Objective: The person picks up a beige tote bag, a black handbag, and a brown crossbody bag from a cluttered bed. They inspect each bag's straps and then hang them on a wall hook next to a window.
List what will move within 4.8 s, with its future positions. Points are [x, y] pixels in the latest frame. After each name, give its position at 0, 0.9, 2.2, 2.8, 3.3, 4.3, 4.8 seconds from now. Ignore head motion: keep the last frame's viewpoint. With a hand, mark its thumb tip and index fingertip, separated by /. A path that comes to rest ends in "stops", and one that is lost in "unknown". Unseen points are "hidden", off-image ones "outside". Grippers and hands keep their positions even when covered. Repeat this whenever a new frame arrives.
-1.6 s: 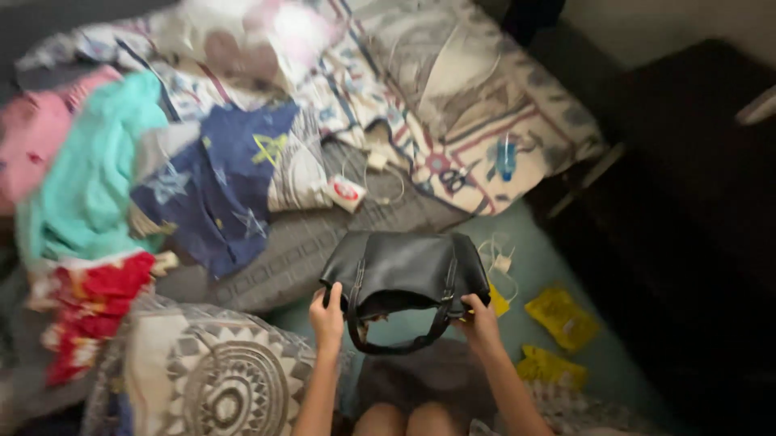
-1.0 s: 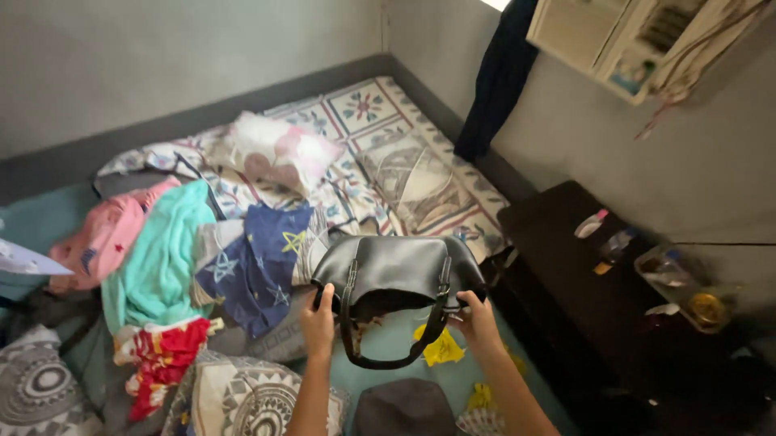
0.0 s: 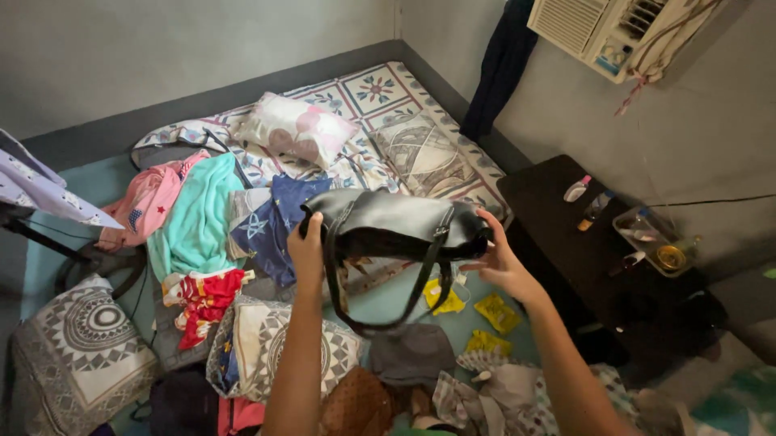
black leather handbag: [394, 228] [418, 256] [444, 271] [462, 286] [450, 304] [412, 299] [418, 320]
left hand: [318, 215]/[323, 229] [330, 234]/[336, 228] [424, 281]/[413, 269] [389, 304]/[379, 304] [420, 289]/[436, 286] [423, 251]/[447, 221] [431, 254]/[449, 251]
right hand: [475, 270]/[477, 213] [467, 235]/[481, 229] [475, 240]/[491, 236] [493, 255]/[507, 252] [490, 280]/[499, 273] [448, 290]/[441, 275] [455, 267]/[453, 257]

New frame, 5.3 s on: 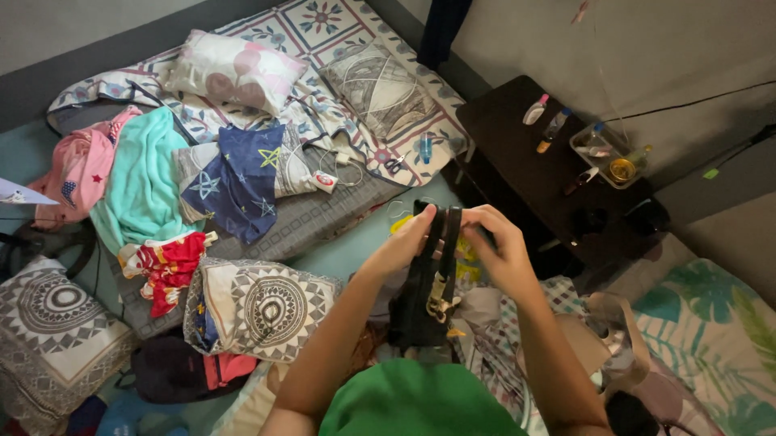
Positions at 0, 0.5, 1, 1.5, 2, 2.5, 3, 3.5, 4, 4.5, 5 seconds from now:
black leather handbag: [420, 291] [397, 294] [397, 312] [423, 294] [455, 269] [427, 312] [435, 291] [432, 264] [413, 277] [412, 238] [231, 254]
left hand: [429, 207]/[454, 227] [457, 224]/[459, 229] [451, 238]/[465, 253] [452, 254]/[460, 251] [453, 263]/[445, 253] [444, 251]/[441, 236] [443, 261]/[438, 238] [438, 231]/[427, 224] [417, 213]/[406, 208] [381, 188]/[377, 178] [143, 247]/[143, 235]
right hand: [465, 231]/[455, 219] [466, 231]/[464, 213] [470, 244]/[460, 205] [468, 248]/[465, 235] [491, 232]/[480, 211] [463, 268]/[450, 257] [459, 257]/[449, 241] [459, 227]/[458, 213] [448, 250]/[454, 244] [480, 189]/[455, 176] [263, 157]/[264, 162]

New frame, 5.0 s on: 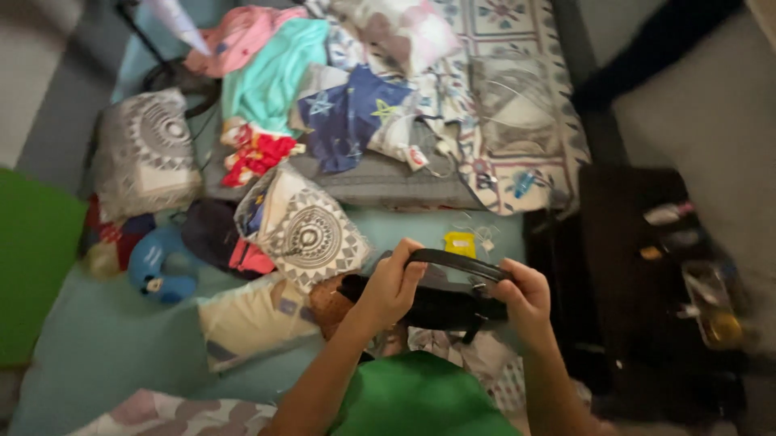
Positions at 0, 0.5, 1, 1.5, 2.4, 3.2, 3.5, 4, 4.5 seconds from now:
black leather handbag: [436, 305] [426, 324] [374, 345] [316, 403] [178, 402] outside outside outside outside
left hand: [423, 261]/[422, 258] [388, 312]/[387, 309] [335, 331]/[332, 325] [279, 408]/[271, 403] [117, 412]/[110, 414] outside outside outside outside
right hand: [506, 284]/[496, 289] [460, 280]/[468, 281] [403, 290]/[399, 294] [344, 330]/[345, 332] [208, 321]/[209, 331] outside outside outside outside

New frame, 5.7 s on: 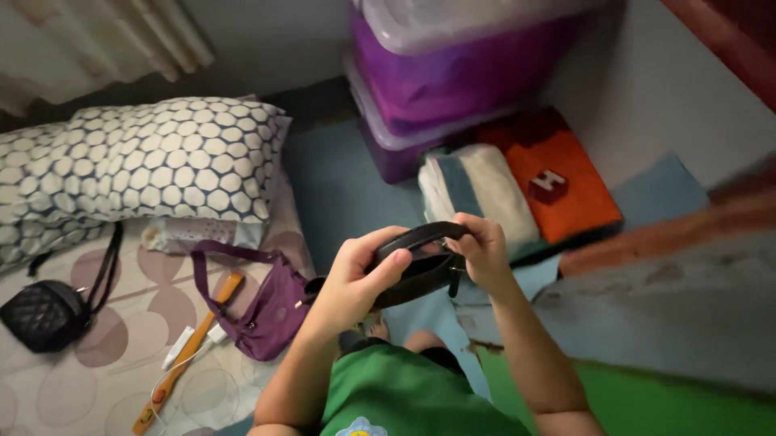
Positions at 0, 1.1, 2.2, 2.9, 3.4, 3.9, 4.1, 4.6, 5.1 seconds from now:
black leather handbag: [410, 279] [373, 88] outside outside outside outside outside outside outside
left hand: [409, 254]/[425, 248] outside outside outside outside outside outside outside outside
right hand: [459, 237]/[456, 247] [376, 35]/[377, 37] [261, 52]/[254, 46] [246, 15]/[241, 17] outside outside outside outside outside

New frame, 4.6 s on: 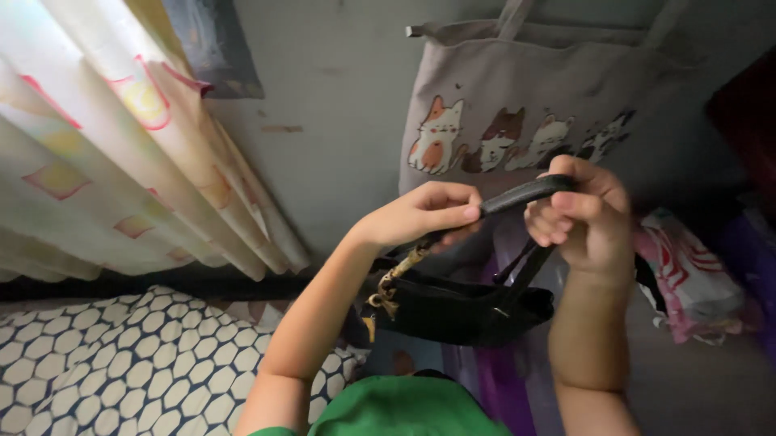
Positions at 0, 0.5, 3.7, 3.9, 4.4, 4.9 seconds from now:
black leather handbag: [455, 309] [573, 269] [680, 111] [677, 114] [725, 87] [669, 97]
left hand: [478, 210]/[470, 228] [648, 63]/[633, 116] outside outside [698, 82]/[747, 17] [605, 145]/[624, 109]
right hand: [557, 198]/[561, 202] [772, 124]/[724, 108] unknown

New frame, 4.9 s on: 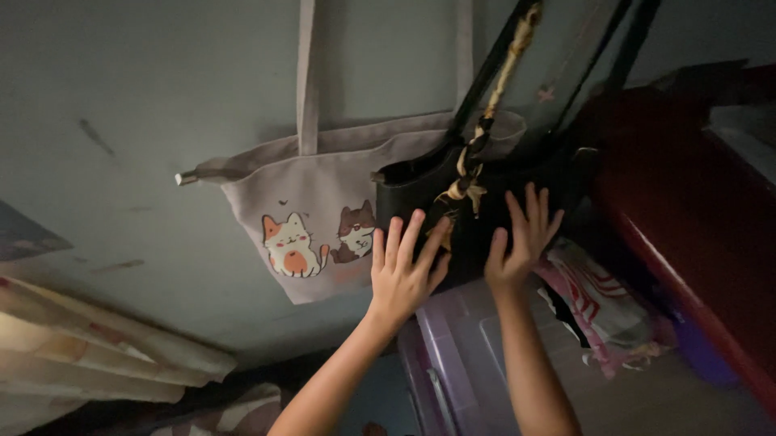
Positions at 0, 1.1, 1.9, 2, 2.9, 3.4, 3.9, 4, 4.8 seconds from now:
black leather handbag: [479, 212] [340, 332] hidden hidden hidden hidden hidden hidden hidden
left hand: [445, 250]/[445, 222] outside outside outside unknown
right hand: [502, 226]/[510, 193] outside outside outside unknown

